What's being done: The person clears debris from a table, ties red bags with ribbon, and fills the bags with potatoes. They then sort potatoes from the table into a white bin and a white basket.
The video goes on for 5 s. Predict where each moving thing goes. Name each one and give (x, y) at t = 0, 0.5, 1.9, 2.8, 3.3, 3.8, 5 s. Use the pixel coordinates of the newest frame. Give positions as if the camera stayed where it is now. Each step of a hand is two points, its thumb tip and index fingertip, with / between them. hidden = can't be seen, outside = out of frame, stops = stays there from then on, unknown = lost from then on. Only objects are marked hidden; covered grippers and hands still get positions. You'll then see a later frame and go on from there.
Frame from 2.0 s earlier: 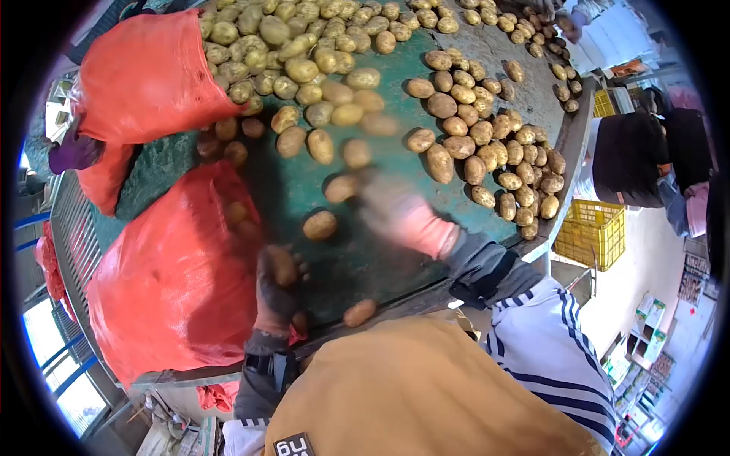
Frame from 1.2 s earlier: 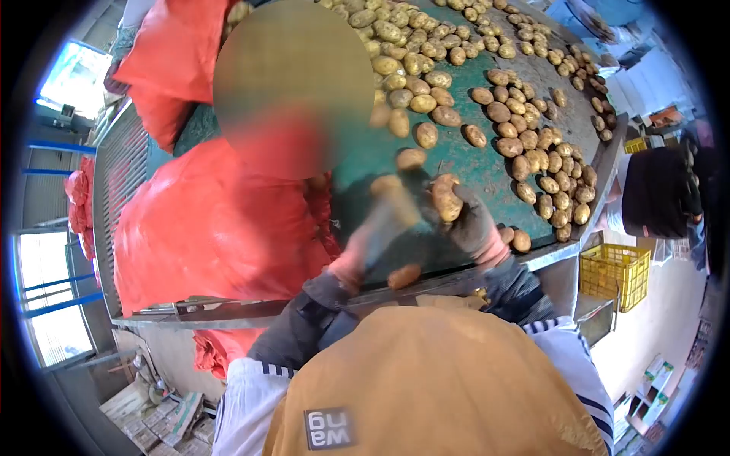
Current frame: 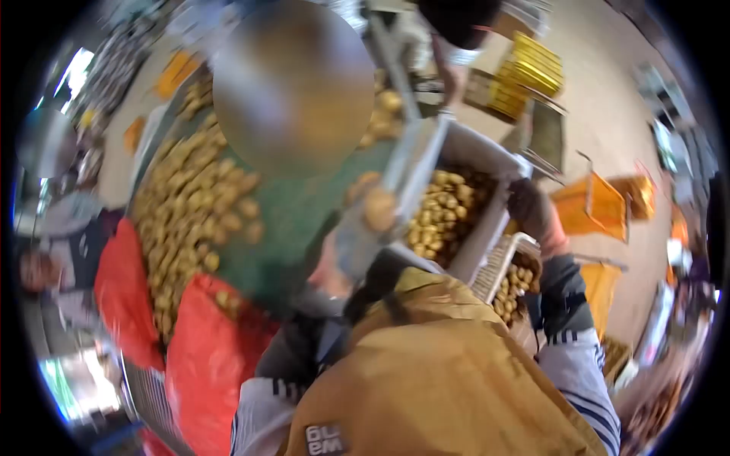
oval tan potato: (379, 210) (333, 226) (517, 210) hidden hidden hidden hidden
grey and pink work glove: (534, 214) (379, 232) (539, 222) (324, 200) (268, 228) (254, 213) (243, 248)
left hand: (376, 230)/(376, 216) (314, 239)/(326, 211) (311, 316)/(312, 310) (232, 337)/(228, 331) (230, 334)/(223, 330) (237, 265)/(248, 256) (252, 290)/(246, 284)
right hand: (534, 175)/(519, 175) (335, 243)/(327, 213) (521, 193)/(516, 194) (301, 218)/(292, 203) (264, 243)/(255, 240) (243, 229)/(233, 216) (230, 264)/(217, 251)

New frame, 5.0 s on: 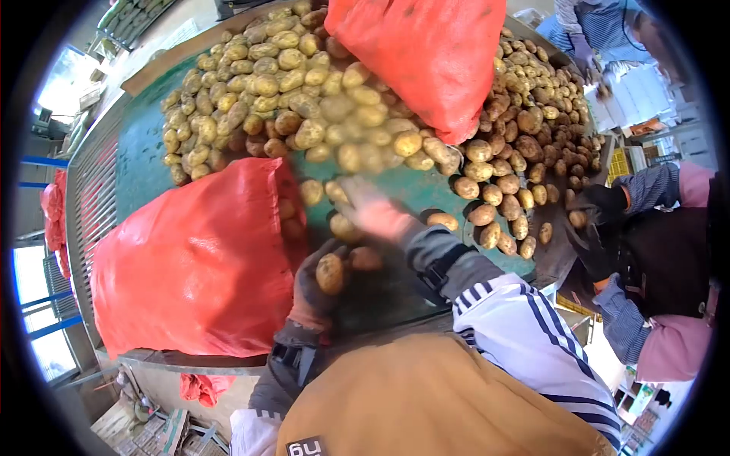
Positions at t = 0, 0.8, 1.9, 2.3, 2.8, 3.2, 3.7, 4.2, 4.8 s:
oval brown potato: (331, 274) (282, 315) (368, 310) (497, 355) (522, 413) hidden hidden hidden hidden
long tan potato: (344, 227) (285, 281) (359, 273) (510, 322) (538, 405) hidden hidden hidden hidden
large yellow potato: hidden (403, 148) (411, 284) (525, 342) (531, 418) hidden hidden hidden hidden
grey and pink work glove: (372, 210) (450, 167) (417, 332) (497, 377) (505, 426) (533, 437) (499, 310) (410, 238) (342, 348)
left hand: (346, 264)/(337, 243) (263, 284)/(284, 264) (351, 295)/(366, 278) (484, 318)/(494, 289) (434, 311)/(439, 300) (407, 285)/(412, 291) (402, 312)/(405, 297) (330, 255)/(341, 234) (276, 280)/(296, 275)
right hand: (340, 205)/(341, 176) (424, 143)/(408, 148) (434, 279)/(401, 266) (529, 346)/(521, 324) (541, 410)/(537, 405) (566, 430)/(567, 423) (476, 300)/(481, 278) (376, 222)/(353, 204) (308, 394)/(278, 358)

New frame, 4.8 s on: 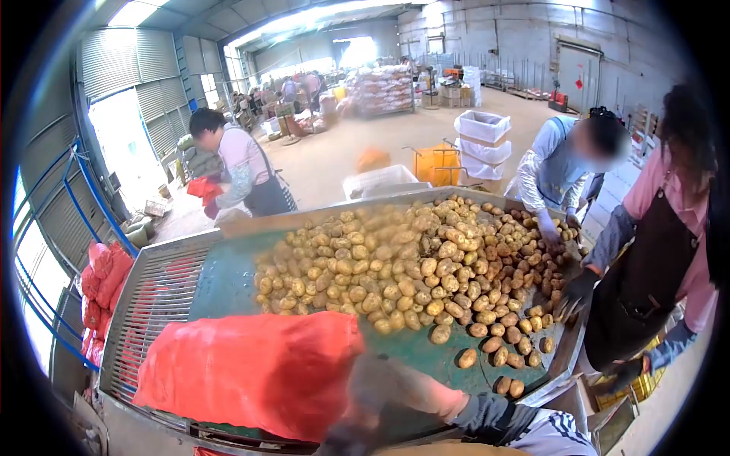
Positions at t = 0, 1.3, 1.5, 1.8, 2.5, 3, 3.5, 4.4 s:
white tissue: hidden hidden hidden hidden outside (478, 421) (396, 392) hidden
grey and pink work glove: (399, 385) (281, 432) (295, 435) (311, 438) (301, 439) (332, 443) (320, 439) (267, 437)
left hand: (359, 360)/(372, 356) (264, 403)/(263, 390) (277, 406)/(276, 389) (292, 407)/(292, 389) (269, 406)/(275, 395) (335, 425)/(339, 416) (335, 423)/(347, 425) (262, 413)/(279, 412)
right hand: (382, 388)/(369, 367) outside outside outside outside (481, 387)/(470, 394) (402, 351)/(394, 351) outside

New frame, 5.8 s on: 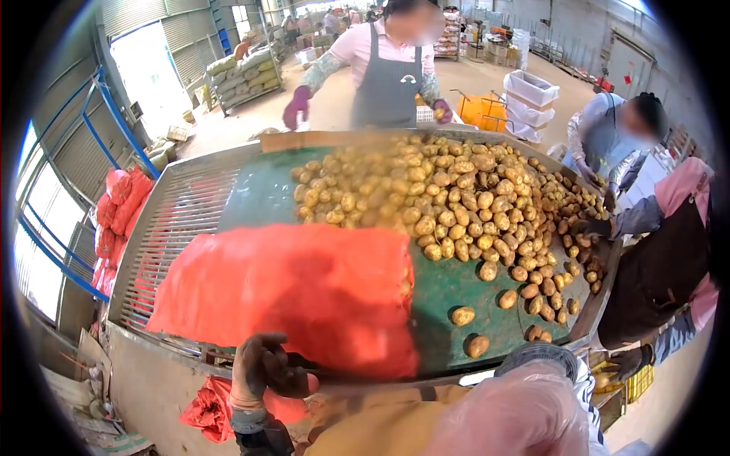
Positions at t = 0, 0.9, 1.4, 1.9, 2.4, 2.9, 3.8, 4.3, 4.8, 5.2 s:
grey and pink work glove: (285, 376) (307, 371) (444, 419) outside outside outside outside outside outside outside
left hand: (249, 341)/(280, 341) (286, 333)/(309, 334) (468, 408)/(467, 403) outside outside outside outside outside outside outside

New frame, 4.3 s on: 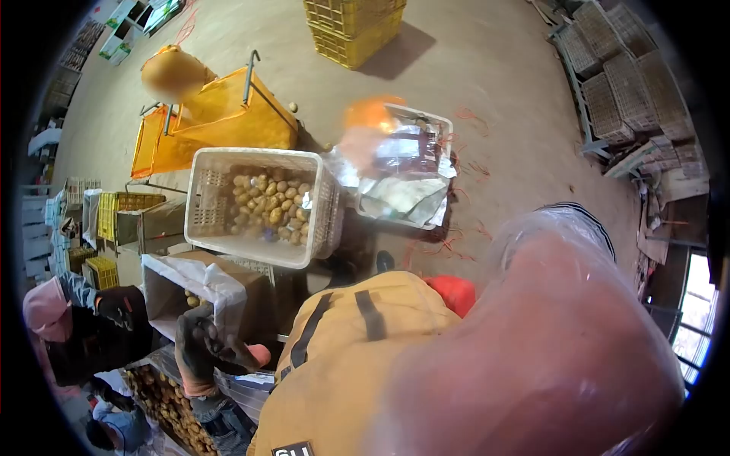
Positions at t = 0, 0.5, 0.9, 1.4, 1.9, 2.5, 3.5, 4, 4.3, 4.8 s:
white tissue: hidden hidden hidden hidden hidden (91, 365) hidden hidden (165, 270) hidden
grey and pink work glove: (234, 351) (223, 350) (219, 350) (217, 362) (209, 368) (202, 385) (217, 396) (216, 402) (231, 424) (225, 443)
left hand: (180, 315)/(204, 309) (181, 318)/(198, 311) (174, 321)/(193, 313) (181, 334)/(193, 323) (196, 352)/(188, 333) (179, 367)/(179, 356) (176, 381)/(193, 367) (180, 391)/(192, 375) (199, 414)/(204, 402) (200, 443)/(204, 428)

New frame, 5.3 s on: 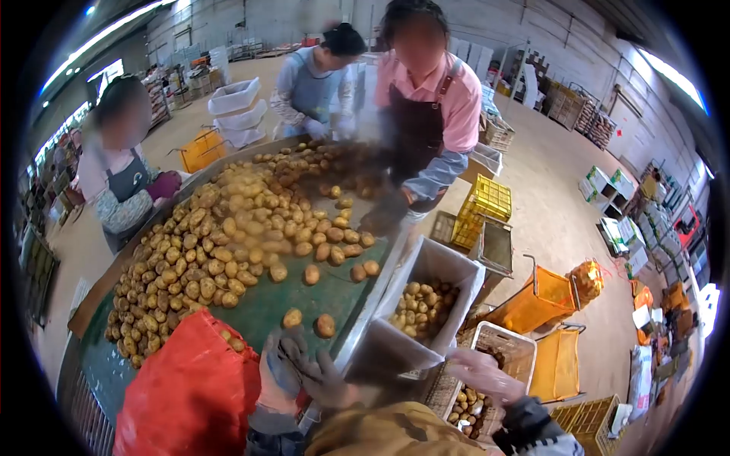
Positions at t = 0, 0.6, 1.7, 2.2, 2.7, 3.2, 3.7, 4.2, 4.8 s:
grey and pink work glove: (315, 374) (279, 299) (282, 308) (288, 273) (325, 269) (328, 283) (352, 226) (285, 270) (431, 267)
blemished yellow potato: (292, 318) (292, 318) (292, 318) (292, 318) (292, 318) (292, 318) (292, 318) (290, 313) (412, 262)
left hand: (270, 330)/(296, 327) (216, 303)/(232, 289) (268, 284)/(273, 283) (303, 283)/(306, 280) (346, 292)/(348, 290) (354, 313)/(355, 311) (281, 333)/(276, 328) (295, 315)/(279, 304) (333, 324)/(335, 323)
right hand: (450, 374)/(449, 354) (332, 273)/(311, 279) (298, 301)/(296, 295) (299, 278)/(286, 283) (309, 277)/(299, 263) (308, 271)/(303, 268) (327, 227)/(326, 218) (274, 284)/(263, 274) (417, 245)/(403, 254)

